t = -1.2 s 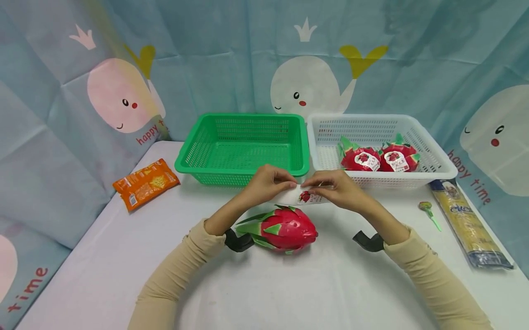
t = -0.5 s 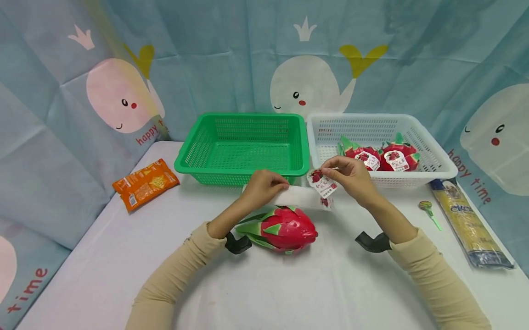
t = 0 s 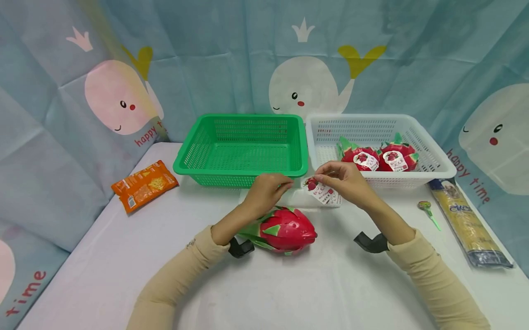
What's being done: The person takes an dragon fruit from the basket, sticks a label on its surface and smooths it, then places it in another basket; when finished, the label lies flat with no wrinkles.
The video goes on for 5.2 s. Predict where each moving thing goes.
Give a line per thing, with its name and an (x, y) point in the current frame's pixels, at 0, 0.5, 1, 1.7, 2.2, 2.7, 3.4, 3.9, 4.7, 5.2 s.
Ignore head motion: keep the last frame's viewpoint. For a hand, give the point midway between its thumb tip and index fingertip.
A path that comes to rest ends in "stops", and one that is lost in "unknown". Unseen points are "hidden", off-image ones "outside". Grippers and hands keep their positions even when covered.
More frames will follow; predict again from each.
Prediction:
white and red fruit label: (318, 190) (310, 193) (300, 187) (302, 228) (300, 227) (299, 229) (297, 230) (295, 231) stops
left hand: (290, 186) (294, 186) (285, 182) (281, 234) (279, 233) (287, 234) (284, 235) (280, 237) (235, 178) (233, 174)
right hand: (312, 178) (302, 181) (312, 185) (303, 217) (301, 214) (300, 227) (304, 226) (305, 229) (267, 225) (266, 224)

